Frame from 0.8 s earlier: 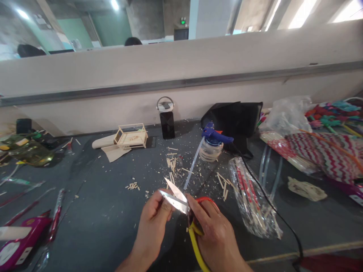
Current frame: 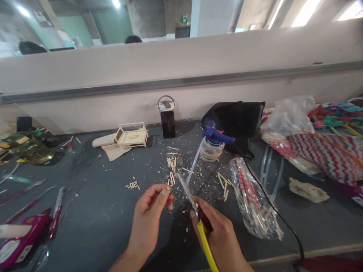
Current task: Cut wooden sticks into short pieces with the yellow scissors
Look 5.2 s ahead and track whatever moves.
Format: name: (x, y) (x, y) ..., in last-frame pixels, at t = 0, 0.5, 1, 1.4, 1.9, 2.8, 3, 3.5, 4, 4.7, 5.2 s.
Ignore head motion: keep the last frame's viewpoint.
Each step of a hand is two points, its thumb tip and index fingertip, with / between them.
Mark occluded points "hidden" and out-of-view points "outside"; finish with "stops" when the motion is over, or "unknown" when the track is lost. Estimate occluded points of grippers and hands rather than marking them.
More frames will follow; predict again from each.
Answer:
scissors with yellow and red handles: (197, 212) (189, 213) (188, 217) (188, 218) (194, 218) (212, 215) (214, 213) (211, 217) (189, 221) (188, 223) (189, 224)
short wooden stick piece: (169, 189) (172, 197) (171, 197) (171, 198) (170, 199) hidden hidden hidden hidden hidden hidden
left hand: (168, 189)/(171, 193) (171, 197)/(173, 196) (172, 201)/(172, 200) (173, 200)/(173, 202) (168, 200)/(166, 203) (132, 184)/(135, 181) (158, 198)/(162, 198) (168, 201)/(172, 208) (172, 201)/(169, 200) (175, 200)/(171, 202) (176, 200)/(172, 204)
right hand: (196, 216)/(189, 200) (200, 221)/(186, 198) (195, 224)/(183, 201) (191, 223)/(179, 204) (190, 219)/(184, 210) (201, 214)/(199, 204) (202, 212)/(200, 203) (200, 216)/(197, 205) (187, 221)/(182, 201) (184, 225)/(177, 205) (185, 227)/(176, 208)

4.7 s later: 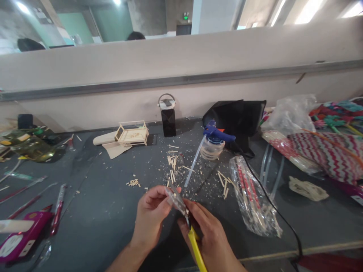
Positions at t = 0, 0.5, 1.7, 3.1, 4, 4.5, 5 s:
scissors with yellow and red handles: (188, 220) (189, 221) (205, 216) (191, 220) (210, 215) (208, 215) (202, 216)
tiny wooden stick piece: (173, 200) (174, 201) (186, 214) (173, 208) hidden hidden hidden
left hand: (175, 196)/(172, 198) (176, 196)/(172, 200) (183, 216)/(187, 217) (172, 209)/(176, 208) (133, 182)/(136, 183) (115, 183)/(119, 189) (179, 256)/(180, 263)
right hand: (184, 222)/(177, 202) (185, 223)/(176, 204) (193, 212)/(193, 197) (199, 229)/(185, 205) (220, 227)/(206, 203) (221, 230)/(206, 205) (207, 224)/(202, 204)

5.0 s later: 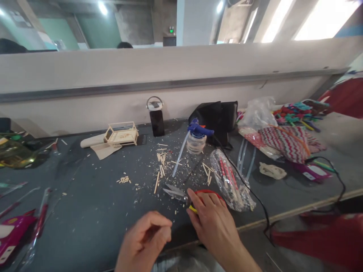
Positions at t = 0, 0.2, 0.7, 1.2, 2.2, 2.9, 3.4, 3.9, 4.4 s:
scissors with yellow and red handles: (188, 199) (189, 189) stops
left hand: (166, 226)/(167, 234) (179, 228)/(185, 228) (159, 245)/(164, 251) (127, 177)/(130, 177) (121, 180)/(126, 177) (119, 176)/(120, 175) (120, 182)/(123, 182) (120, 181)/(123, 181) (137, 184)/(139, 184)
right hand: (193, 207)/(188, 190) (185, 232)/(174, 213) (204, 203)/(196, 205) (202, 209)/(194, 196) (200, 199)/(200, 192) stops

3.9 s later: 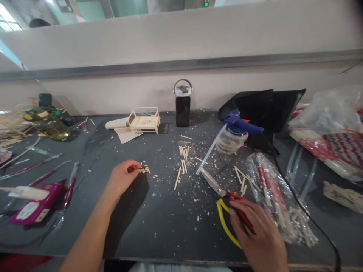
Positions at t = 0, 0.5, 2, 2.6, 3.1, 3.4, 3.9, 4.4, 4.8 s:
stubby wooden stick piece: (89, 171) (89, 171) (89, 171) (89, 171) (110, 177) (126, 181) (162, 192) (199, 205) (203, 215)
left hand: (139, 169)/(141, 168) (156, 176)/(157, 175) (118, 161)/(121, 167) (142, 179)/(145, 177) (91, 171)/(95, 171) (92, 176)/(93, 179) (157, 185)/(158, 182) (195, 204)/(191, 198) (193, 217)/(203, 220)
right hand: (232, 211)/(230, 204) (233, 211)/(230, 205) (233, 211)/(230, 205) (233, 212)/(229, 205) (233, 211)/(230, 205) (233, 210)/(229, 204) (233, 217)/(228, 208) (203, 211)/(197, 209) (209, 217)/(200, 213)

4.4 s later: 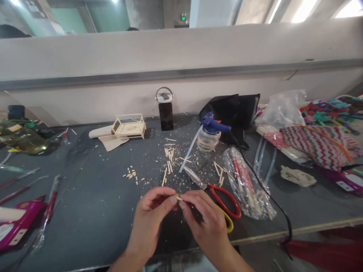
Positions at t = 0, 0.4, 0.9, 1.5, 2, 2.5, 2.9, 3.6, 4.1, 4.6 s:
scissors with yellow and red handles: (205, 187) (205, 187) (204, 187) (202, 217) (201, 226) (186, 223) (186, 226) (192, 224) (191, 221) (197, 227)
stubby wooden stick piece: (179, 198) (184, 206) (173, 201) (162, 192) (167, 203) hidden hidden hidden hidden (170, 199)
left hand: (176, 198)/(174, 194) (176, 210)/(184, 211) (173, 203)/(176, 209) (163, 194)/(165, 200) (169, 204)/(171, 208) (170, 210)/(172, 215) (171, 213)/(174, 220) (176, 208)/(181, 212) (175, 210)/(183, 214) (167, 196)/(173, 208)
right hand: (183, 203)/(178, 202) (190, 207)/(182, 205) (212, 202)/(211, 186) (211, 233)/(208, 215) (202, 240)/(190, 208) (188, 238)/(182, 209) (186, 240)/(180, 213) (192, 237)/(180, 211) (189, 233)/(180, 207) (194, 230)/(186, 209)

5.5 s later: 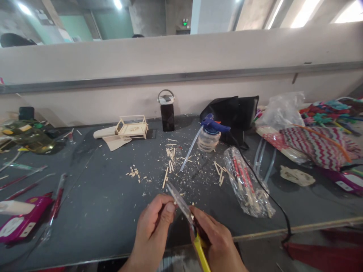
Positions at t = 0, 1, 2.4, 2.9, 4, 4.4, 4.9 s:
scissors with yellow and red handles: (193, 225) (202, 222) (232, 202) (228, 200) (191, 218) (190, 218) (191, 223)
thin wooden stick: (171, 144) (171, 144) hidden (166, 163) (180, 194) (182, 195) (182, 200)
left hand: (172, 204)/(177, 213) (167, 203)/(171, 206) (178, 147)/(177, 143) (165, 160)/(165, 160) (179, 201)/(180, 204) (178, 208)/(185, 213) (178, 212)/(186, 211)
right hand: (191, 232)/(183, 210) (197, 223)/(189, 211) (221, 202)/(214, 193) (217, 200)/(211, 188) (192, 230)/(182, 201) (191, 236)/(179, 202) (189, 238)/(181, 204)

